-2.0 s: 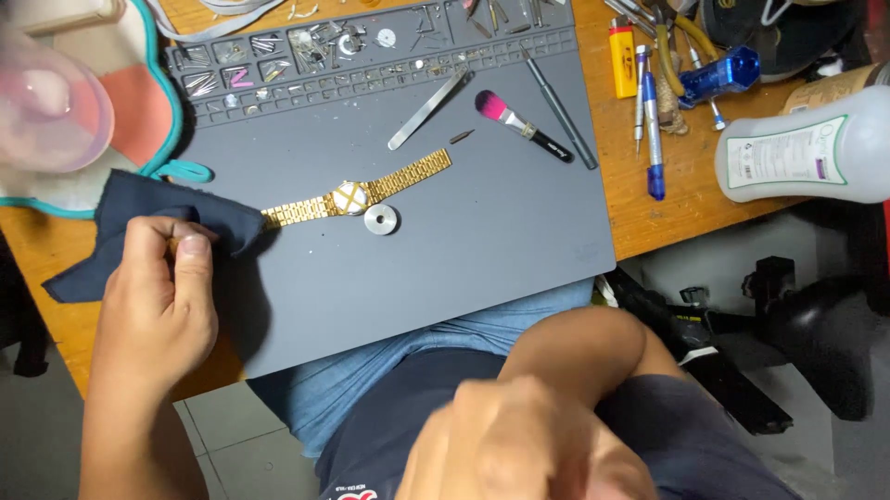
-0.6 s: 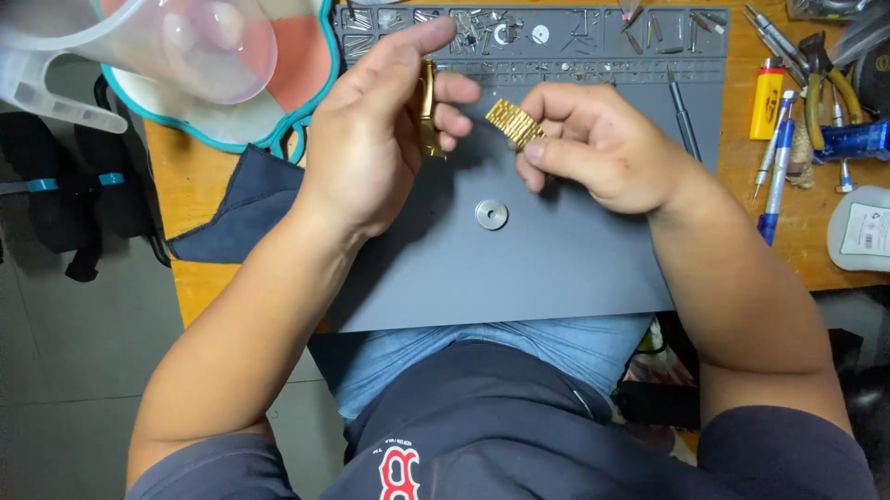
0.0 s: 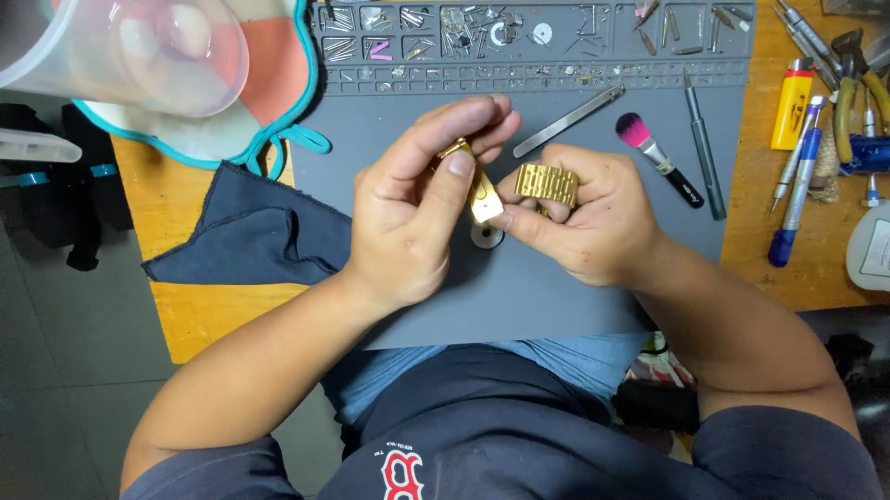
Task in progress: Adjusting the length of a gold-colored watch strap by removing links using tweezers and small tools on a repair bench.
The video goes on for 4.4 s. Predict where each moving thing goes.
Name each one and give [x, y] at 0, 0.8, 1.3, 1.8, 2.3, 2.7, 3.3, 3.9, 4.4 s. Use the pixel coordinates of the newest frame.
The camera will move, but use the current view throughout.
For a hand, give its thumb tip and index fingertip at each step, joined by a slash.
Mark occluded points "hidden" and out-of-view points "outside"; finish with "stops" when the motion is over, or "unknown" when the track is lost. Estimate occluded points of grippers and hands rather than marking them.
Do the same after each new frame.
gold watch with link strap: [547, 187] [579, 190] [576, 190] [554, 214] [564, 214] [569, 220] [578, 208] [531, 243] [540, 229]
gold watch clasp: [477, 183] [524, 212] [523, 196] [520, 199] [518, 201] [526, 214] [486, 173] [486, 272] [482, 262]
silver metal tweezers: [567, 122] [567, 122] [567, 122] [567, 122] [567, 122] [567, 122] [567, 122] [567, 122] [547, 148]
left hand: [464, 159]/[482, 112] [501, 221]/[548, 159] [517, 210]/[542, 158] [515, 203]/[537, 154] [513, 211]/[530, 171] [511, 227]/[535, 191] [469, 167]/[506, 154] [508, 250]/[512, 249] [533, 246]/[558, 242]
right hand: [493, 213]/[514, 207] [537, 188]/[600, 208] [532, 181]/[597, 202] [519, 197]/[535, 208] [528, 213]/[542, 217] [534, 228]/[550, 226] [604, 125]/[594, 164] [509, 258]/[477, 156] [581, 151]/[552, 129]

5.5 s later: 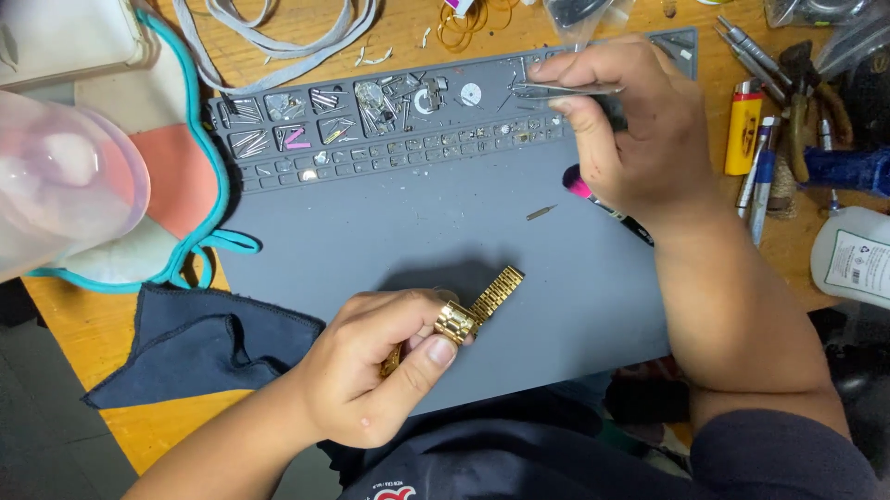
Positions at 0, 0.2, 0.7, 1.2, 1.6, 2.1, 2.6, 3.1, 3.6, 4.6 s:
gold watch with link strap: [473, 314] [474, 309] [472, 303] [473, 306] [472, 306] [464, 313] [455, 332] [460, 320] stops
gold watch clasp: [391, 361] [390, 354] [392, 344] [400, 352] [403, 351] [396, 335] [398, 324] [413, 320] stops
silver metal tweezers: [567, 90] [569, 89] [566, 82] [573, 75] [541, 107] [542, 89] [555, 118] [530, 194] stops
left hand: [445, 341]/[443, 356] [444, 332]/[450, 342] [444, 322]/[425, 341] [454, 328]/[440, 341] [454, 329]/[443, 339] [447, 309]/[455, 327] [437, 292]/[458, 288] [454, 294]/[449, 314] [452, 295]/[456, 302] [454, 296]/[463, 296]
right hand: [564, 94]/[564, 81] [570, 90]/[568, 83] [562, 88]/[565, 75] [560, 82]/[574, 71] [546, 101]/[538, 98] [543, 95]/[541, 83] [566, 105]/[557, 107] [510, 208]/[524, 198] [510, 209]/[518, 197] [508, 211]/[528, 198]

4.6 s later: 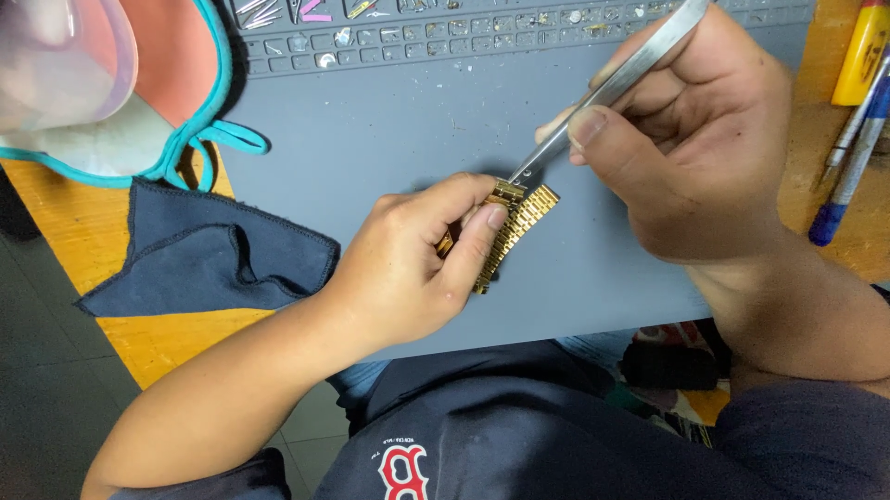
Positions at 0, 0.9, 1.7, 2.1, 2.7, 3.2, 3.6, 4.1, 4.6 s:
gold watch with link strap: [503, 239] [492, 251] [500, 242] [506, 235] [524, 223] [536, 255] [514, 280] [584, 256] [570, 292]
gold watch clasp: [445, 243] [432, 231] [440, 237] [439, 242] [446, 258] [454, 271] [432, 234] [406, 189] [381, 256]
silver metal tweezers: [612, 87] [632, 84] [624, 88] [606, 144] [556, 142] stops
left hand: [497, 214]/[505, 216] [484, 196]/[498, 201] [493, 203]/[503, 210] [497, 212]/[502, 231] [510, 234]/[512, 255] [530, 267]/[536, 278] [481, 200]/[515, 214] [414, 224]/[452, 93] [463, 238]/[468, 185]
right hand: [578, 107]/[607, 90] [603, 99]/[632, 73] [593, 102]/[620, 82] [615, 156]/[643, 156] [545, 252]/[515, 196] [547, 281]/[540, 238] [595, 277]/[576, 206] [687, 236]/[642, 145] [629, 289]/[550, 247]

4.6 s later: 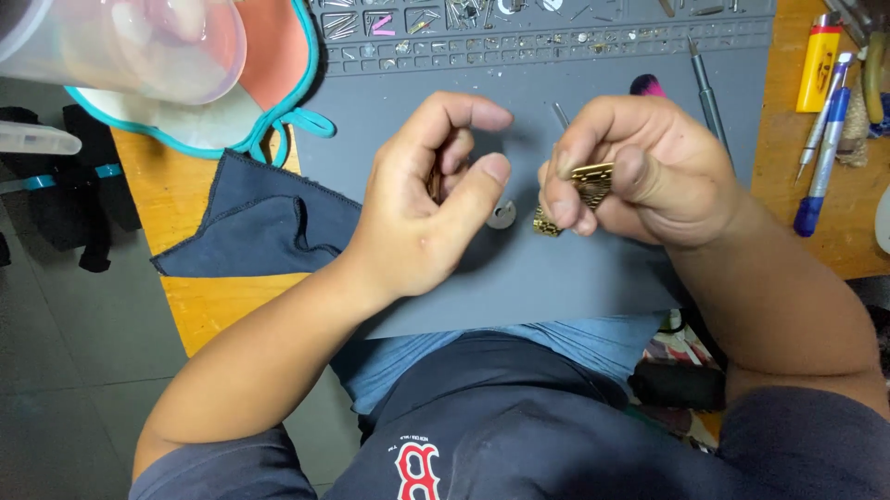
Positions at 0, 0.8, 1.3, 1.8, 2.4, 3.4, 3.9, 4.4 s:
gold watch with link strap: [581, 192] [560, 203] [552, 185] [570, 192] [575, 177] [575, 167] [576, 161] [584, 153]
gold watch clasp: [435, 181] [462, 189] [457, 183] [476, 178] [498, 172] [527, 184] [526, 189] [529, 195]
left hand: [500, 162]/[503, 126] [532, 185]/[528, 203] [517, 173]/[515, 190] [528, 181]/[523, 202] [500, 174]/[522, 149] [521, 188]/[531, 175] [526, 193]/[537, 180] [526, 200]/[539, 192]
right hand: [623, 170]/[565, 167] [546, 170]/[550, 181] [508, 215]/[533, 150] [521, 200]/[539, 167] [533, 186]/[553, 139] [533, 217]/[574, 177] [547, 216]/[574, 187] [553, 219]/[582, 193]

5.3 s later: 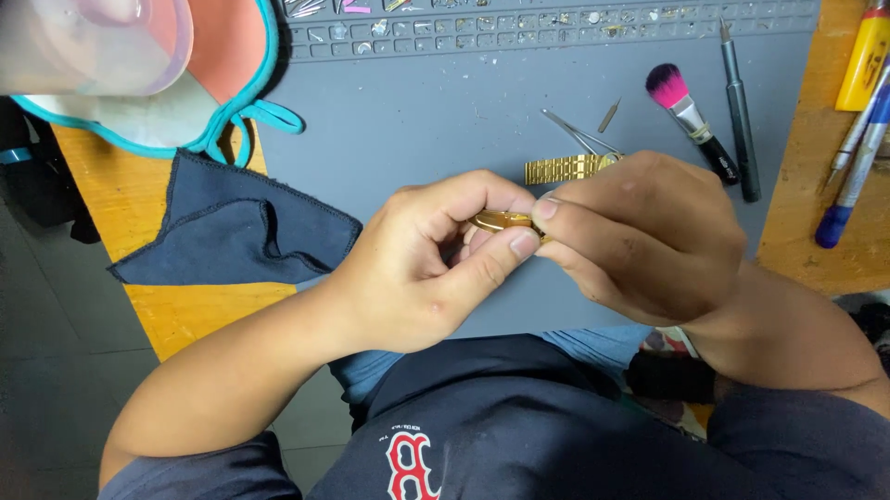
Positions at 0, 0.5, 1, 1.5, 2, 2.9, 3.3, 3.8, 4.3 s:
gold watch with link strap: [587, 167] [580, 168] [580, 171] [578, 170] [576, 172] [578, 173] [586, 174] [608, 161] [635, 158]
gold watch clasp: [502, 221] [494, 227] [503, 236] [503, 238] [503, 241] [505, 238] [505, 238] [520, 248] [541, 258]
left hand: [530, 244]/[539, 233] [524, 244]/[521, 241] [527, 245]/[529, 249] [529, 250]/[529, 250] [527, 252]/[528, 254] [531, 253]/[525, 256] [530, 251]/[530, 256] [531, 254]/[539, 254] [535, 263]/[558, 240]
right hand: [552, 224]/[544, 219] [542, 236]/[534, 228] [521, 248]/[552, 230] [535, 256]/[551, 241] [533, 260]/[552, 242] [535, 258]/[545, 243] [537, 257]/[549, 244] [555, 259]/[559, 248] [567, 245]/[569, 263]

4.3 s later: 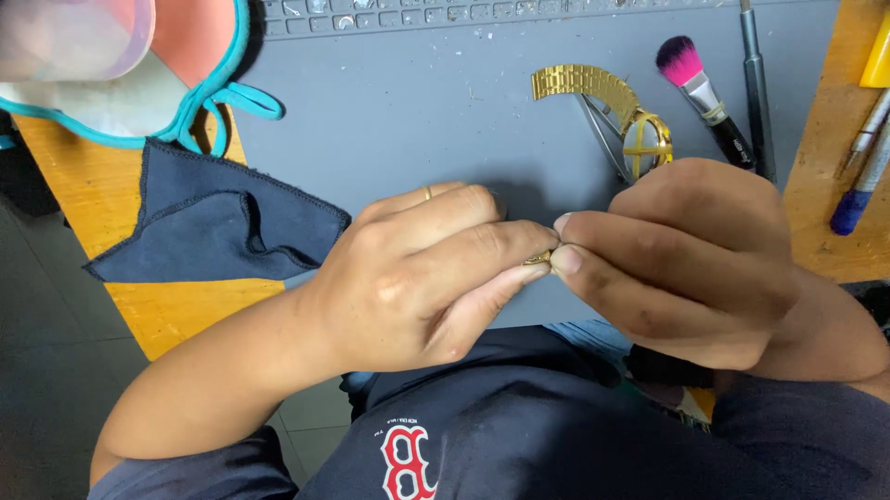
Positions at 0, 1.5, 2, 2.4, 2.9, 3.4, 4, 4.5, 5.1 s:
gold watch with link strap: [645, 143] [660, 144] [659, 137] [657, 119] [650, 110] [628, 129] [733, 230] [550, 329] [488, 174]
gold watch clasp: [537, 258] [542, 238] [544, 245] [545, 241] [538, 244] [498, 233] outside outside [579, 215]
left hand: [531, 264]/[556, 237] [533, 241]/[544, 207] [532, 247]/[554, 208] [528, 245]/[548, 201] [533, 253]/[550, 210] [530, 260]/[501, 265] [564, 280]/[583, 284] [489, 182]/[585, 179] [414, 113]/[449, 73]
right hand: [567, 241]/[569, 261] [586, 230]/[558, 235] [586, 211]/[564, 239] [572, 224]/[570, 239] [563, 232]/[569, 235] [550, 245]/[569, 208] outside/[853, 210] [762, 486]/[687, 453] [595, 191]/[565, 218]

